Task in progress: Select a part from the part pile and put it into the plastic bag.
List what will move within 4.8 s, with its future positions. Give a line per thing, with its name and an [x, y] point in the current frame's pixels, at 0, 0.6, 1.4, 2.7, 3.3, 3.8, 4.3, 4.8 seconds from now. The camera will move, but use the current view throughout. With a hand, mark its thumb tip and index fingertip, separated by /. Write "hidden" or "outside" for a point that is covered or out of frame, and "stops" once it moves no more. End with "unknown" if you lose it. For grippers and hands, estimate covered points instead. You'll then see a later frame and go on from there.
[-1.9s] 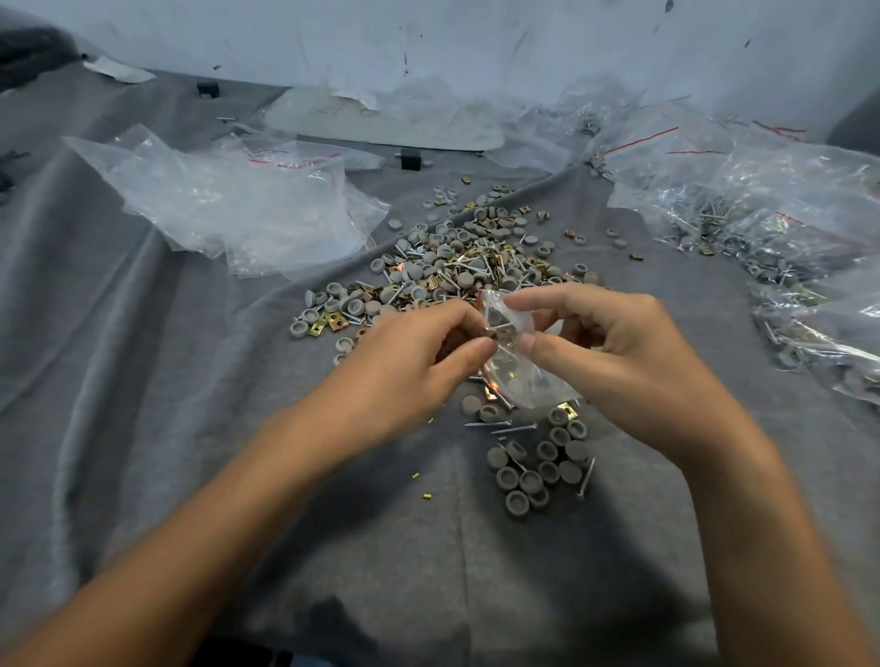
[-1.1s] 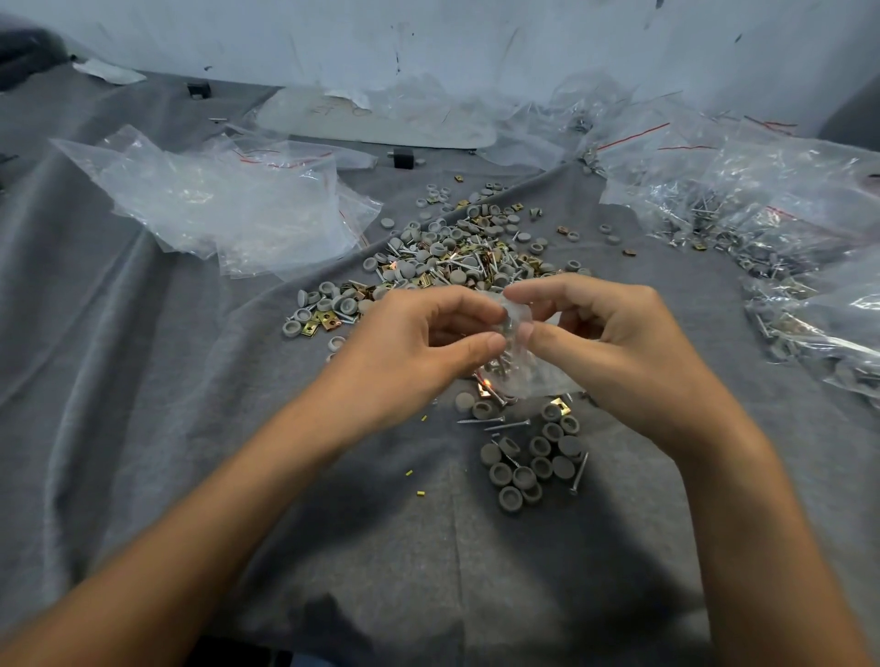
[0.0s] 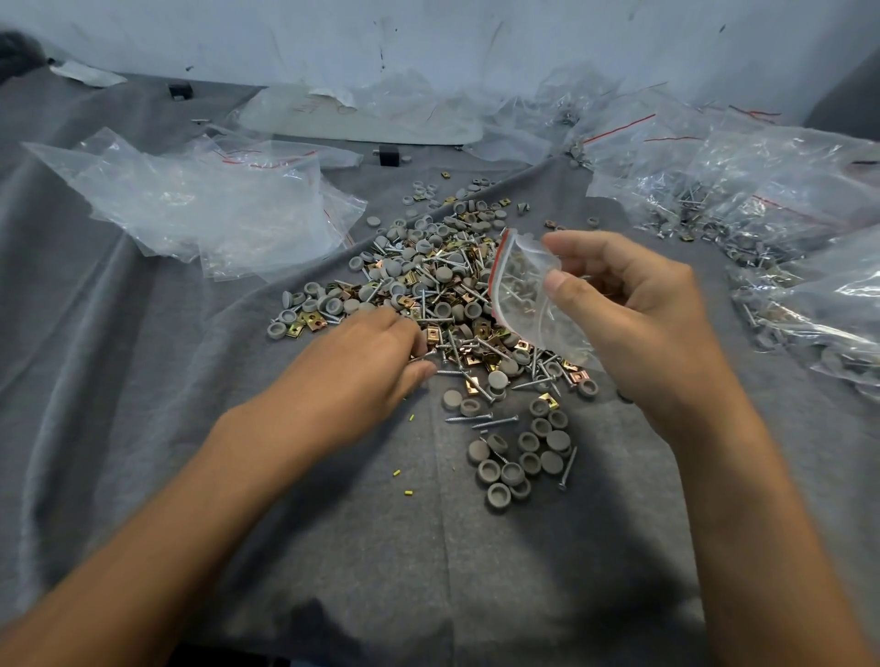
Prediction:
clear zip bag with red strip: [536, 300] [523, 311] [511, 319] [481, 334] [494, 335] [577, 282] [577, 281] [532, 306]
bunch of silver screws: hidden [394, 388] [400, 396] [457, 313] hidden hidden hidden hidden
left hand: [437, 360]/[417, 354] [425, 281]/[416, 306] [396, 395]/[399, 381] [448, 316]/[448, 315] [470, 314]/[475, 274] [444, 365]/[444, 354] [441, 381]/[438, 362] [434, 338]/[435, 336]
right hand: [546, 275]/[544, 239] [528, 289]/[520, 256] [518, 297]/[508, 265] [487, 308]/[477, 279] [495, 301]/[485, 271] [612, 231]/[619, 206] [610, 238]/[616, 216] [545, 282]/[538, 258]

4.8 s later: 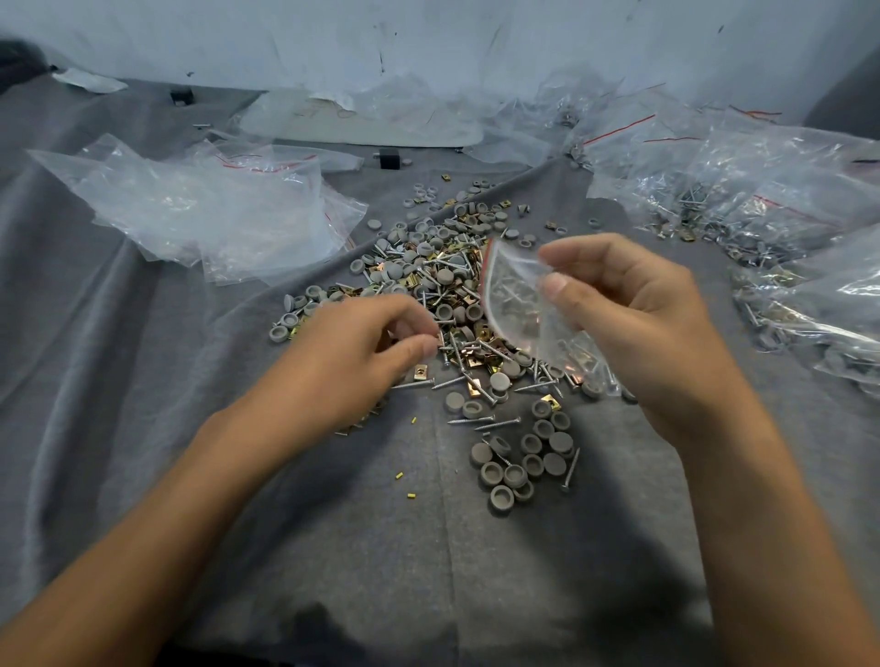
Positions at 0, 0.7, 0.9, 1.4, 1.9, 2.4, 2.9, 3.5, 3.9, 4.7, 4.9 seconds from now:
clear zip bag with red strip: [533, 308] [524, 305] [520, 309] [515, 313] [515, 313] [505, 319] [507, 318] [516, 314] [515, 315] [511, 316] [496, 327]
bunch of gray plastic caps: [495, 473] [495, 473] [495, 473] [495, 473] [495, 473] [495, 473] [495, 473] [495, 473] [488, 454] [441, 363] [434, 318]
left hand: [436, 341]/[437, 338] [471, 404]/[476, 389] [476, 411]/[482, 389] [478, 396]/[471, 383] [446, 341]/[443, 351] [426, 311]/[433, 312] [437, 329]/[429, 332] [505, 398]/[489, 388] [520, 469]/[515, 425] [451, 375]/[462, 356] [438, 333]/[452, 311]
right hand: [546, 283]/[539, 260] [533, 280]/[531, 253] [530, 282]/[527, 257] [523, 282]/[522, 259] [526, 286]/[521, 261] [517, 292]/[510, 266] [516, 295]/[509, 270] [527, 286]/[522, 262] [522, 288]/[518, 266] [520, 293]/[513, 270] [506, 302]/[499, 277]

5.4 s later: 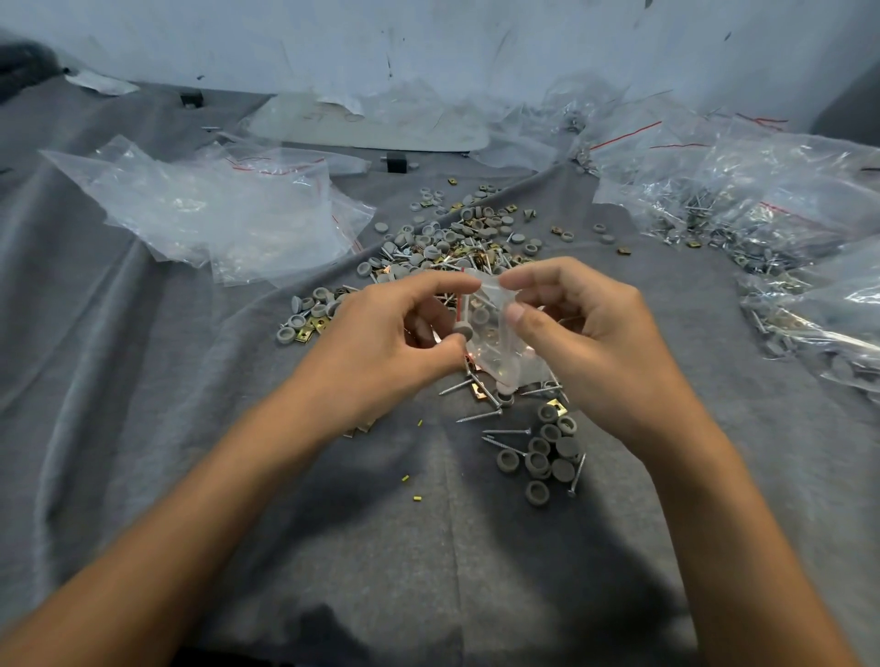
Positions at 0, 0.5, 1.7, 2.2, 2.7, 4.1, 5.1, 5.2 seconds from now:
clear zip bag with red strip: [500, 336] [509, 329] [571, 300] [566, 306] [562, 308] [541, 311] [535, 316] [533, 315]
brass clip nuts: hidden hidden hidden hidden hidden [464, 372] [484, 297] [489, 300]
left hand: [465, 342]/[485, 289] [493, 312]/[476, 284] [515, 370]/[508, 317] [515, 380]/[511, 365] [524, 385]/[524, 362] [496, 381]/[481, 358] [482, 302]/[484, 293] [496, 312]/[493, 302]
right hand: [508, 310]/[499, 286] [515, 302]/[509, 277] [588, 261]/[581, 236] [578, 266]/[573, 241] [573, 269]/[564, 245] [553, 278]/[543, 255] [546, 284]/[536, 263] [547, 285]/[535, 262]

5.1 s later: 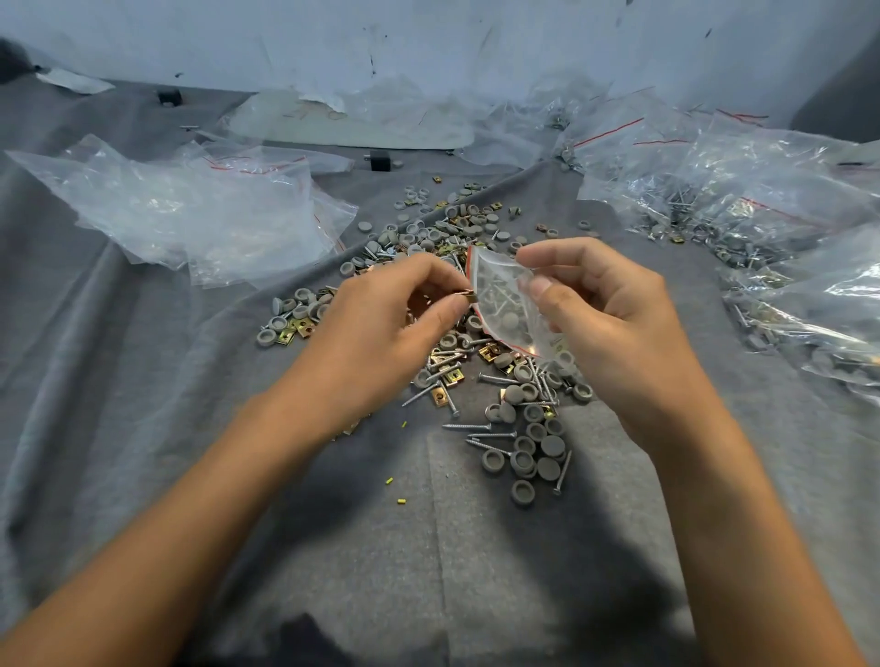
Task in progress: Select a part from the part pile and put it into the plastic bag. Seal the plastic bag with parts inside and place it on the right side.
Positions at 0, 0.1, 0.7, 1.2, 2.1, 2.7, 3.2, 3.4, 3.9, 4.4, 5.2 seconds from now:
clear zip bag with red strip: [517, 314] [515, 313] [513, 317] [516, 310] [519, 309] [547, 303] [506, 308] [479, 321] [455, 316] [461, 297] [484, 324]
brass clip nuts: [466, 296] [471, 298] [488, 305] hidden hidden hidden hidden hidden hidden hidden hidden
left hand: [464, 300]/[466, 292] [478, 310]/[475, 301] [491, 315]/[489, 298] [463, 361]/[459, 362] [458, 329]/[444, 340] [492, 278]/[502, 250] [505, 235]/[511, 206] [471, 236]/[465, 236] [427, 209]/[430, 227] [429, 210]/[434, 213] [510, 233]/[499, 255]
right hand: [528, 281]/[517, 260] [529, 282]/[516, 259] [521, 285]/[508, 265] [530, 279]/[518, 257] [536, 281]/[524, 258] [566, 263]/[560, 235] [583, 251]/[570, 208] [610, 205]/[564, 211] [530, 265]/[532, 260] [545, 265]/[544, 269] [512, 261]/[515, 229]

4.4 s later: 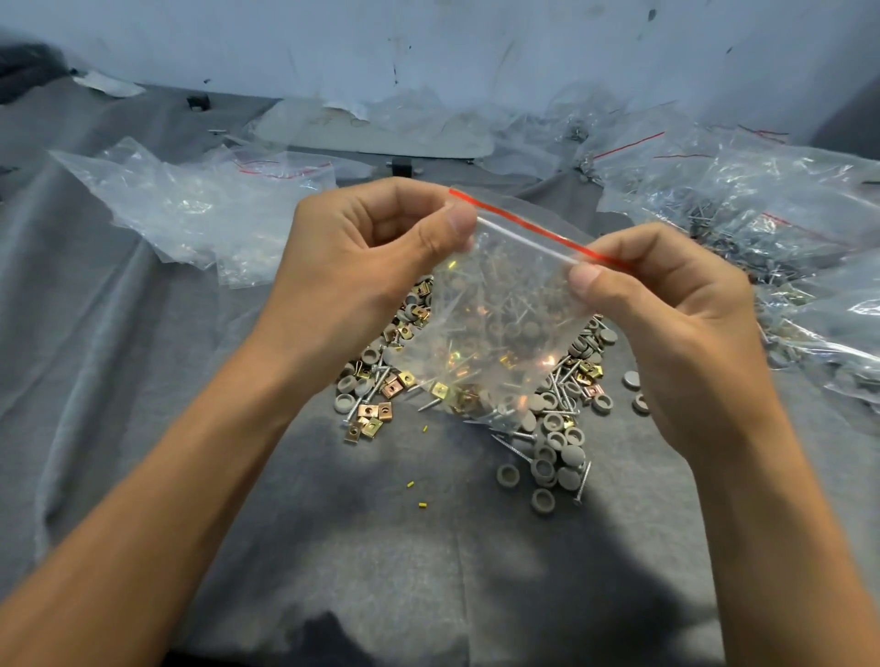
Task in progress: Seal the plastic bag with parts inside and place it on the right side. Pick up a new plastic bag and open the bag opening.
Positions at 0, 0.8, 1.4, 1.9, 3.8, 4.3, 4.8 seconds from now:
clear zip bag with red strip: [502, 305] [522, 334] [511, 327] [512, 303] hidden [800, 316] [800, 316]
clear zip bag with red strip: hidden hidden hidden hidden hidden [259, 206] [260, 189]
left hand: [464, 219]/[469, 222] [547, 244]/[536, 265] [535, 234]/[532, 241] [484, 188]/[482, 190] unknown
right hand: [577, 276]/[575, 279] [550, 272]/[552, 240] [569, 271]/[575, 289] [619, 271]/[623, 285] unknown

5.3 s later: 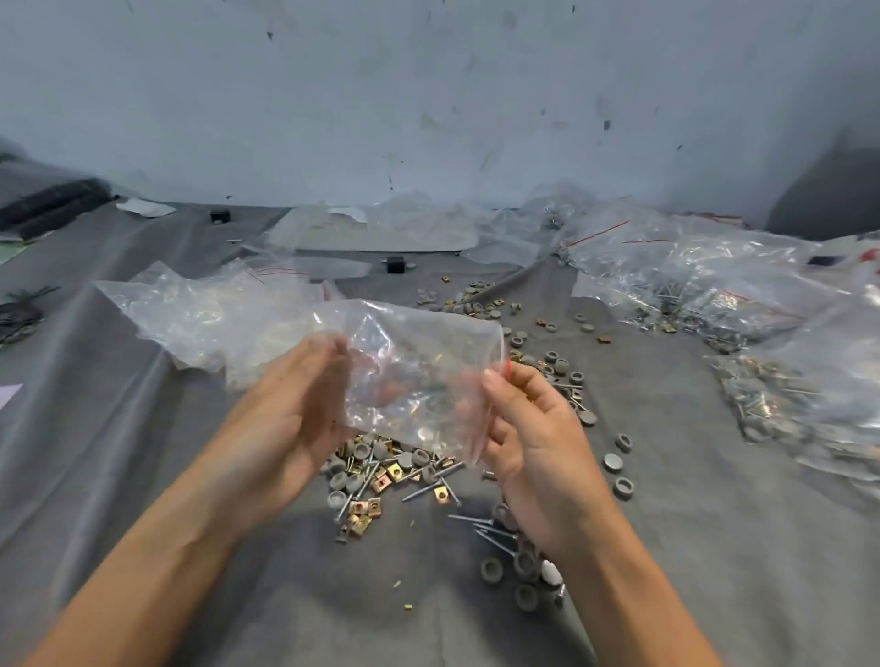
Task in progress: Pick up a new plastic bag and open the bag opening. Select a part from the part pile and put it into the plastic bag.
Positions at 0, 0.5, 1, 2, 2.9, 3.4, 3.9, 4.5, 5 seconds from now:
clear zip bag with red strip: [410, 378] [397, 414] [429, 390] [575, 377] [547, 500] [567, 495] [589, 434] [589, 440] [557, 453]
bunch of gray plastic caps: hidden [527, 582] [527, 582] [527, 569] [486, 457] [503, 449] hidden hidden hidden
bunch of gray plastic caps: hidden hidden hidden hidden [547, 552] [547, 552] [547, 552] [522, 543] [454, 480]
left hand: [324, 334]/[361, 350] [331, 379]/[343, 366] [363, 405]/[357, 370] [567, 586]/[553, 527] [489, 464]/[494, 444] [514, 462]/[513, 416] [538, 496]/[530, 469] [540, 557]/[539, 528] [474, 482]/[469, 474]
right hand: [480, 378]/[478, 373] [462, 415]/[425, 414] [515, 377]/[504, 395] [660, 320]/[670, 320] [510, 470]/[508, 444] [529, 450]/[528, 416] [587, 377]/[594, 362] [588, 380]/[594, 364] [552, 406]/[549, 389]

